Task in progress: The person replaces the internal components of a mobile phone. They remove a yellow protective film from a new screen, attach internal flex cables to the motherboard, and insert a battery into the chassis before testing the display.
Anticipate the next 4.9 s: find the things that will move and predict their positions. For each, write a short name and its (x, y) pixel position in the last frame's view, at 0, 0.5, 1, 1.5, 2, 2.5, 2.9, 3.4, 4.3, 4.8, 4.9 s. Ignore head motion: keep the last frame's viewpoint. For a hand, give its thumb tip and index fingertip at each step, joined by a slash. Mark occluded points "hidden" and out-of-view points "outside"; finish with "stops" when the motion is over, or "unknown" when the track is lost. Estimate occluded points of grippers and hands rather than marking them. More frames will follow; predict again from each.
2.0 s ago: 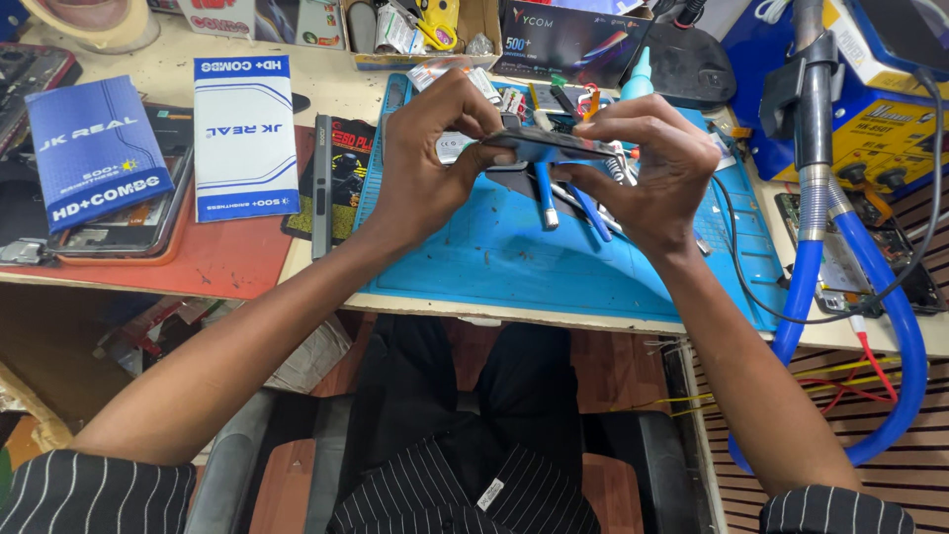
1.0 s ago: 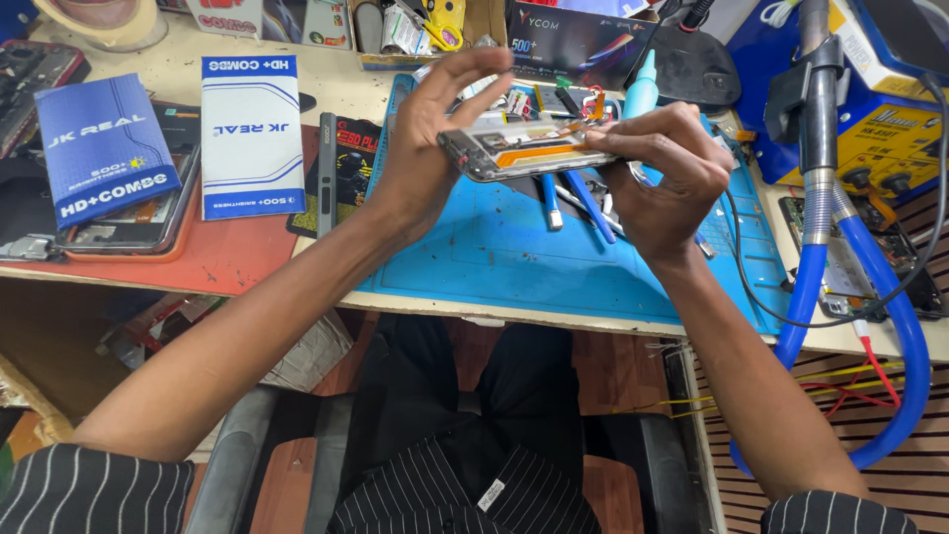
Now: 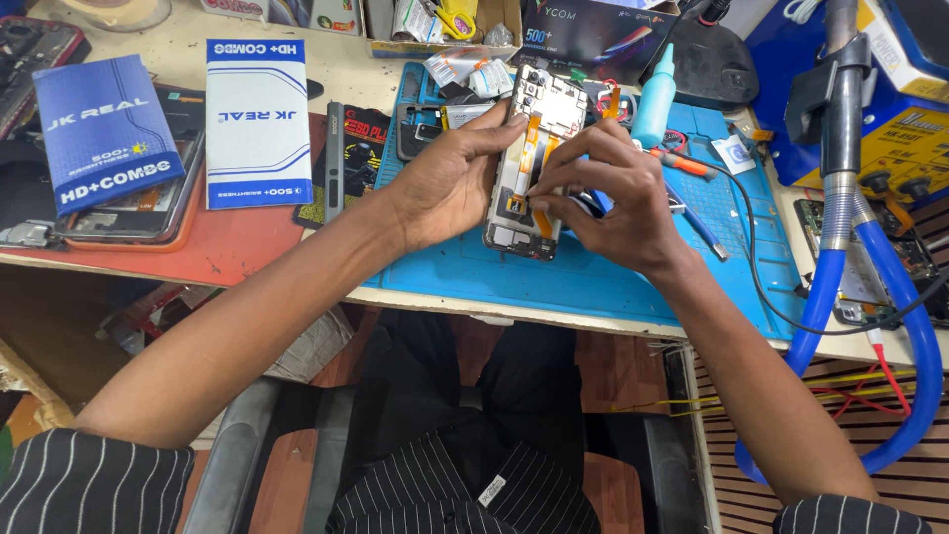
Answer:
open phone chassis with orange flex cables: (534, 163) (533, 172) (546, 177) stops
left hand: (517, 118)/(550, 96) (522, 127)/(554, 109) (533, 161)/(551, 99) (541, 161)/(543, 94) (547, 173)/(547, 95) (549, 174)/(545, 95) (552, 172)/(558, 95) (546, 160)/(546, 91) stops
right hand: (536, 208)/(541, 190) (634, 116)/(653, 152) (555, 153)/(557, 131) (560, 154)/(571, 140) (563, 146)/(565, 127) (558, 143)/(592, 78) (562, 140)/(578, 82) (559, 143)/(565, 87) stops

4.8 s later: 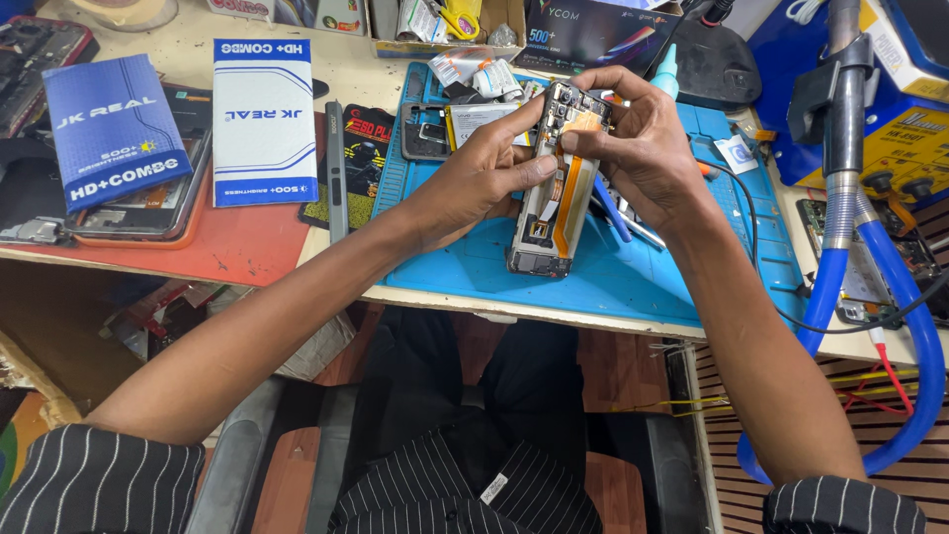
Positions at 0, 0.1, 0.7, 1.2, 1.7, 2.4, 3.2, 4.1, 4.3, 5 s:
left hand: (555, 163)/(552, 90) (554, 163)/(551, 93) (555, 162)/(552, 92) (559, 173)/(555, 88) (561, 173)/(559, 89) (560, 182)/(557, 91) (562, 180)/(560, 90) (561, 177)/(558, 89) (561, 176)/(555, 87) (556, 167)/(562, 94)

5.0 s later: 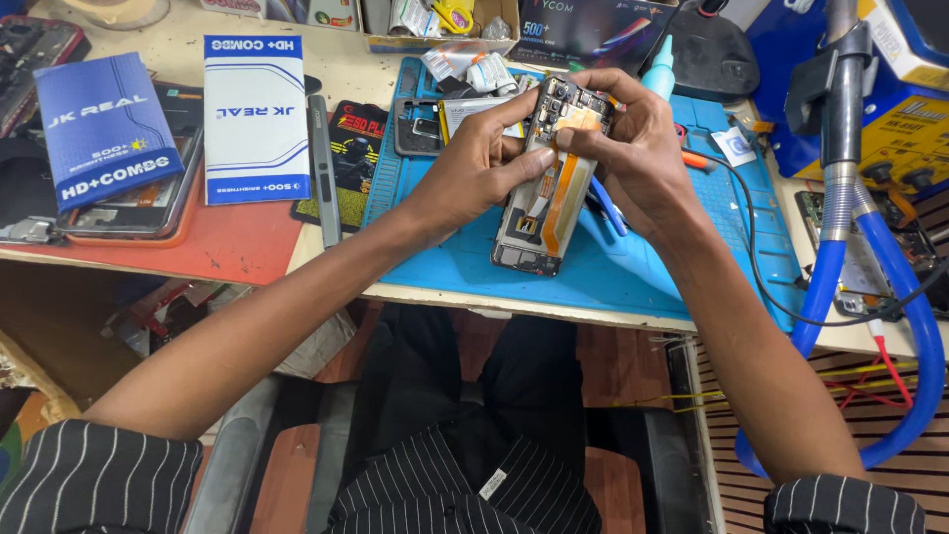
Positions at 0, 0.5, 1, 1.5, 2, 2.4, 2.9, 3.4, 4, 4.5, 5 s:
right hand: (560, 136)/(568, 86) (564, 133)/(571, 84) (558, 138)/(567, 87) (563, 139)/(569, 84) (560, 138)/(569, 88) (564, 138)/(576, 86) (562, 136)/(572, 87) (557, 135)/(570, 84) (562, 136)/(571, 78) (565, 143)/(611, 62) (563, 142)/(574, 131)

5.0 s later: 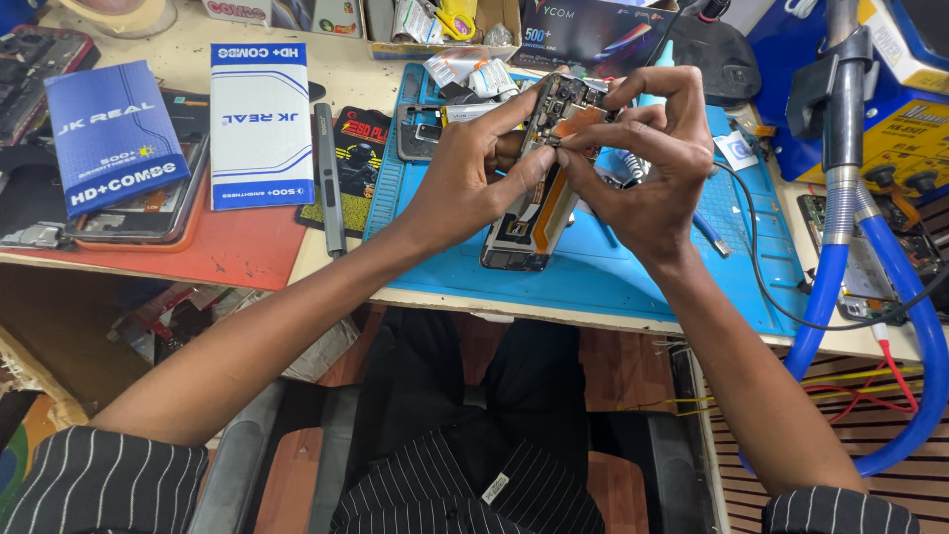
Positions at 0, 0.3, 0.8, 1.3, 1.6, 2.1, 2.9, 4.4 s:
open phone chassis with orange flex cables: (544, 175) (546, 174) (552, 180) (554, 179) (560, 175) (568, 169) (570, 172) (541, 162)
left hand: (551, 159)/(554, 76) (550, 164)/(556, 91) (557, 172)/(561, 102) (550, 177)/(562, 106) (550, 182)/(563, 108) (557, 190)/(574, 139) (556, 187)/(574, 141) (533, 118)/(535, 101)
right hand: (561, 147)/(573, 136) (566, 154)/(576, 143) (570, 177)/(582, 157) (565, 183)/(582, 171) (565, 182)/(587, 180) (573, 194)/(674, 171) (567, 200)/(666, 183) (569, 119)/(584, 78)

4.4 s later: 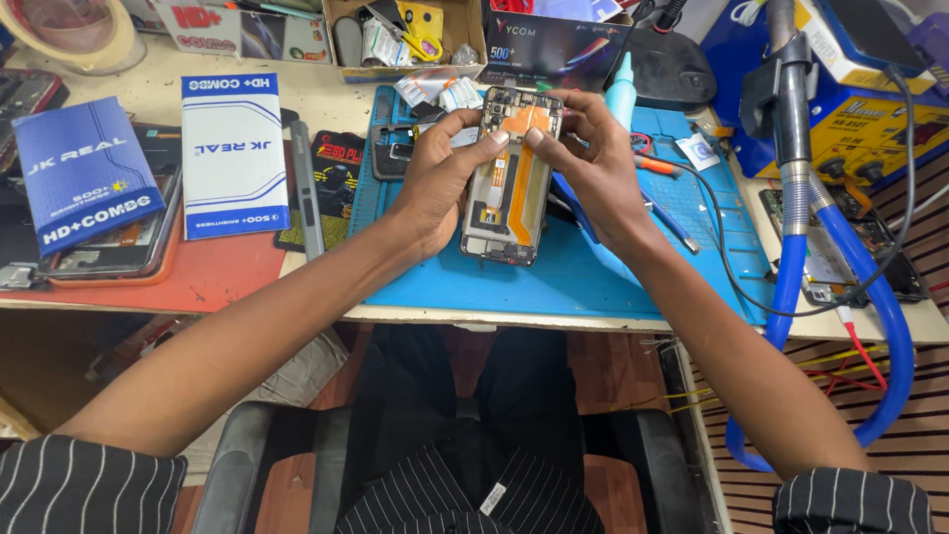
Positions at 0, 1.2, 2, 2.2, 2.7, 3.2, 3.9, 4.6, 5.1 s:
open phone chassis with orange flex cables: (512, 177) (522, 176) (528, 171) (541, 166) (543, 166) (531, 169) (518, 175) (516, 180) (524, 229)
left hand: (500, 137)/(502, 121) (424, 84)/(520, 117) (484, 111)/(520, 121) (517, 184)/(538, 119) (528, 203)/(511, 107) (521, 173)/(512, 115) (508, 154)/(507, 132) (505, 149)/(504, 140) (521, 191)/(526, 178)
right hand: (533, 136)/(546, 97) (546, 132)/(544, 122) (557, 127)/(552, 119) (566, 120)/(562, 112) (568, 116)/(566, 108) (558, 122)/(558, 110) (542, 136)/(544, 115) (541, 136)/(540, 125) (537, 124)/(535, 110)

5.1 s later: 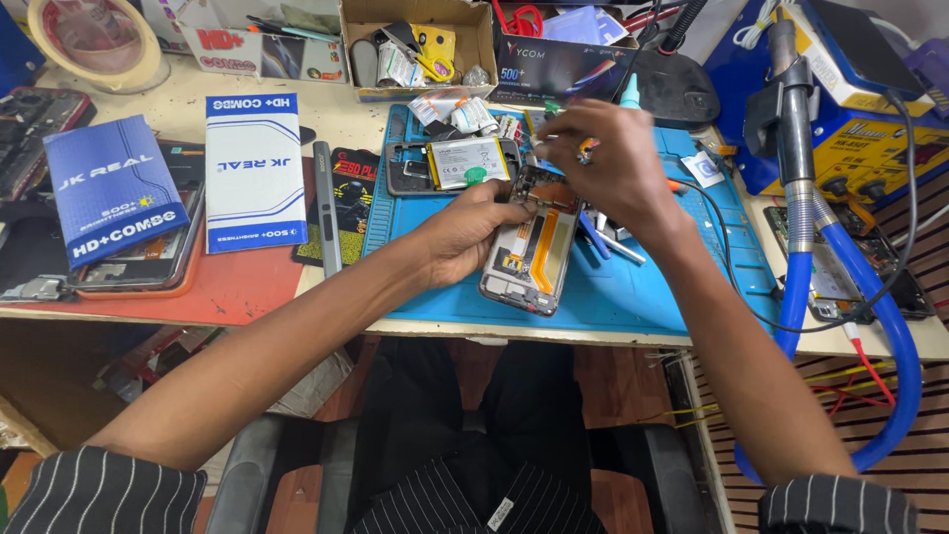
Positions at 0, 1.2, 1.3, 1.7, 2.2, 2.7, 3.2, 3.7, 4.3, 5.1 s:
open phone chassis with orange flex cables: (532, 245) (529, 237) (529, 239) (517, 225) (502, 193) (497, 191) (494, 168) (491, 161) (503, 167) (535, 197)
white battery with yellow edges and green tab: (467, 163) (479, 114) (487, 110) (540, 126) (539, 157) (520, 160) (531, 157) (506, 174) (514, 186) (531, 222)
left hand: (530, 208)/(535, 195) (527, 210)/(522, 189) (532, 207)/(522, 180) (531, 188)/(531, 158) (521, 172)/(525, 158) (506, 165)/(501, 168) (465, 126)/(470, 104) (455, 129)/(468, 115) (492, 164)/(483, 116) (531, 199)/(535, 138)
right hand: (547, 144)/(545, 130) (495, 101)/(492, 108) (511, 96)/(499, 109) (546, 138)/(546, 123) (588, 101)/(594, 121) (515, 212)/(521, 144) (537, 178)/(545, 139) (503, 210)/(513, 161) (523, 181)/(519, 157) (538, 174)/(533, 157)

